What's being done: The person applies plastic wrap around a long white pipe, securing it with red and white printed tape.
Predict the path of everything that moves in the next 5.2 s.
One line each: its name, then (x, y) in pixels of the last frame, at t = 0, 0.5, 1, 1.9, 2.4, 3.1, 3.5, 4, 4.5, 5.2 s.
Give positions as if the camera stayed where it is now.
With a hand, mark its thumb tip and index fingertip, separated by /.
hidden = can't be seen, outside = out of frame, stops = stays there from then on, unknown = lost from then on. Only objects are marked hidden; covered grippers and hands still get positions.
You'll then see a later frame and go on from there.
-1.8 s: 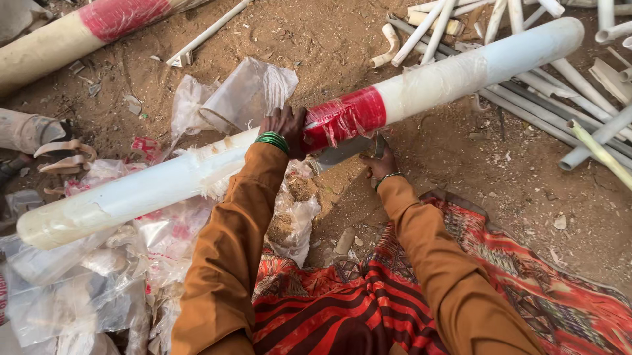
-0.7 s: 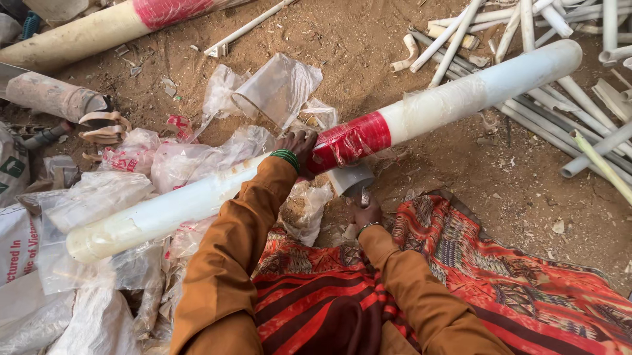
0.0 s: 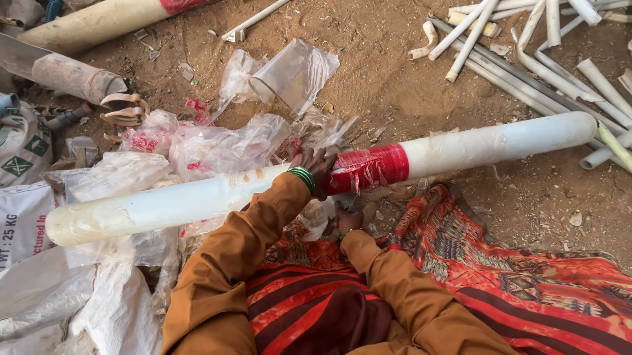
long white pipe with red band: (336, 175) (351, 175) (353, 173) (324, 178) (323, 178) (330, 176) (328, 175) (330, 172) stops
short grey pipe piece: (341, 201) (324, 208) (333, 201) (302, 211) stops
left hand: (320, 201)/(331, 154) (323, 197)/(335, 150) (324, 193)/(335, 151) (364, 169)/(360, 162) (364, 172)/(361, 162) (369, 166)/(367, 157) (369, 169)/(362, 158) (366, 159)/(365, 153) (359, 172)/(359, 155) (362, 170)/(361, 157)
right hand: (334, 201)/(338, 215) (325, 201)/(321, 206) (327, 201)/(327, 200) (394, 184)/(396, 188) (379, 168)/(383, 178) (387, 170)/(395, 172) (385, 174)/(388, 169) (390, 175)/(394, 181) (382, 160)/(388, 154) (378, 192)/(383, 188)

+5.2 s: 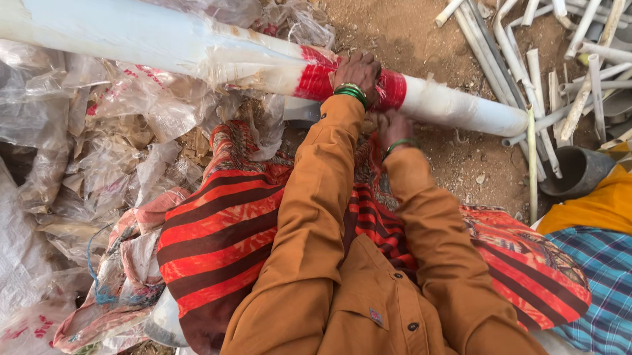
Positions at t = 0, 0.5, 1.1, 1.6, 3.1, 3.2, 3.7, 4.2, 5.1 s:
long white pipe with red band: (328, 77) (325, 82) (321, 80) (325, 73) (327, 93) (327, 80) stops
right hand: (378, 116)/(380, 115) (387, 91)/(393, 88) (383, 79)/(387, 78) (381, 119)/(384, 120) (371, 140)/(377, 129) (378, 129)/(382, 123) (378, 107)/(381, 107) (383, 95)/(386, 92) (385, 91)/(390, 91)

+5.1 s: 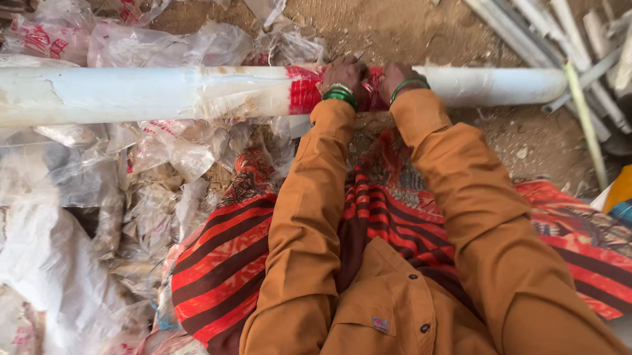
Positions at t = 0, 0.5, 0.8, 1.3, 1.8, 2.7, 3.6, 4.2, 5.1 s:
long white pipe with red band: (321, 89) (332, 80) (326, 85) (326, 93) (321, 88) (325, 84) (326, 90) (330, 82) (328, 85)
right hand: (381, 82)/(388, 81) (399, 107)/(401, 107) (392, 79)/(396, 75) (382, 145)/(375, 135) (382, 83)/(387, 81) (385, 81)/(388, 76) (382, 81)/(388, 78) (394, 88)/(398, 79) (384, 83)/(390, 74)

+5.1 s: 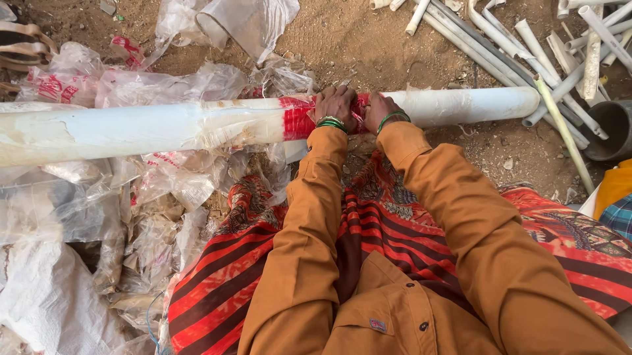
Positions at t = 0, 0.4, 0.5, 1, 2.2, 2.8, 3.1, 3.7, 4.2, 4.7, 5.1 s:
small knife with wooden handle: hidden hidden hidden hidden hidden hidden hidden hidden hidden (383, 86) (370, 96)
left hand: (352, 117)/(354, 99) (352, 115)/(351, 100) (350, 116)/(350, 100) (349, 124)/(350, 101) (348, 113)/(351, 101) (345, 108)/(340, 99) (344, 117)/(336, 101) (341, 117)/(341, 103) (316, 94)/(314, 82) (365, 111)/(356, 104) (357, 103)/(353, 104)
right hand: (368, 109)/(374, 101) (364, 108)/(372, 103) (365, 106)/(372, 101) (368, 106)/(371, 101) (368, 160)/(370, 154) (367, 84)/(374, 81) (377, 86)/(383, 90) (376, 86)/(381, 91) (374, 91)/(382, 87) (379, 83)/(382, 83) (369, 98)/(372, 90)

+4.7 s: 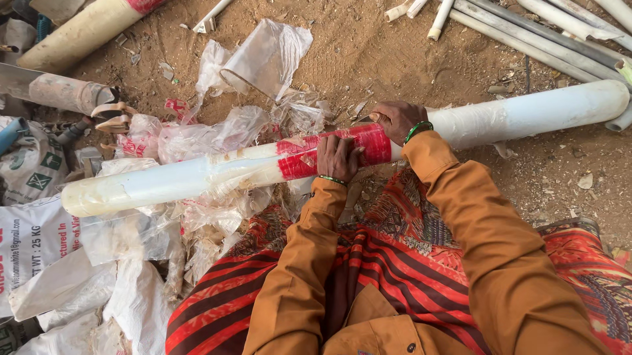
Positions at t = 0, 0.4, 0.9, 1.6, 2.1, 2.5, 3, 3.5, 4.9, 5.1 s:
small knife with wooden handle: (379, 117) (369, 127) (403, 127) (387, 124) (421, 140) (387, 128) (444, 128) (420, 130) (388, 130) (426, 130)
left hand: (361, 146)/(351, 141) (350, 141)/(346, 142) (353, 141)/(347, 144) (359, 159)/(351, 147) (361, 158)/(356, 150) (362, 158)/(357, 148) (364, 157)/(359, 151) stops
right hand: (374, 116)/(379, 114) (368, 130)/(372, 122) (395, 125)/(399, 124) (377, 135)/(371, 131) (398, 147)/(400, 147) (373, 142)/(370, 137) (415, 144)/(410, 140) (399, 152)/(393, 140) (380, 145)/(375, 140) (399, 152)/(397, 139)

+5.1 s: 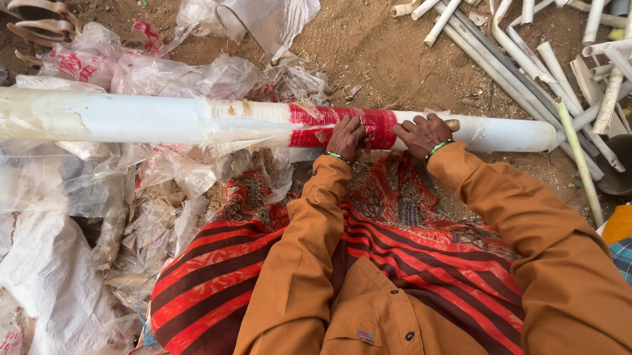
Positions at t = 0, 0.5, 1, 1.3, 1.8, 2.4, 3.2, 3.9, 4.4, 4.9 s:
small knife with wooden handle: (430, 126) (427, 130) (440, 126) (404, 123) (410, 124) hidden hidden hidden hidden hidden
left hand: (366, 140)/(362, 134) (366, 139)/(362, 135) (366, 139)/(363, 134) (365, 138)/(362, 134) (365, 140)/(362, 134) (365, 134)/(364, 130) (359, 129)/(360, 126) stops
right hand: (398, 141)/(399, 129) (398, 142)/(400, 129) (413, 132)/(408, 127) (385, 131)/(383, 126) (387, 134)/(385, 126) (384, 131)/(390, 124) (381, 131)/(386, 125) (377, 130)/(382, 122) (382, 135)/(384, 129) (371, 165)/(373, 159)

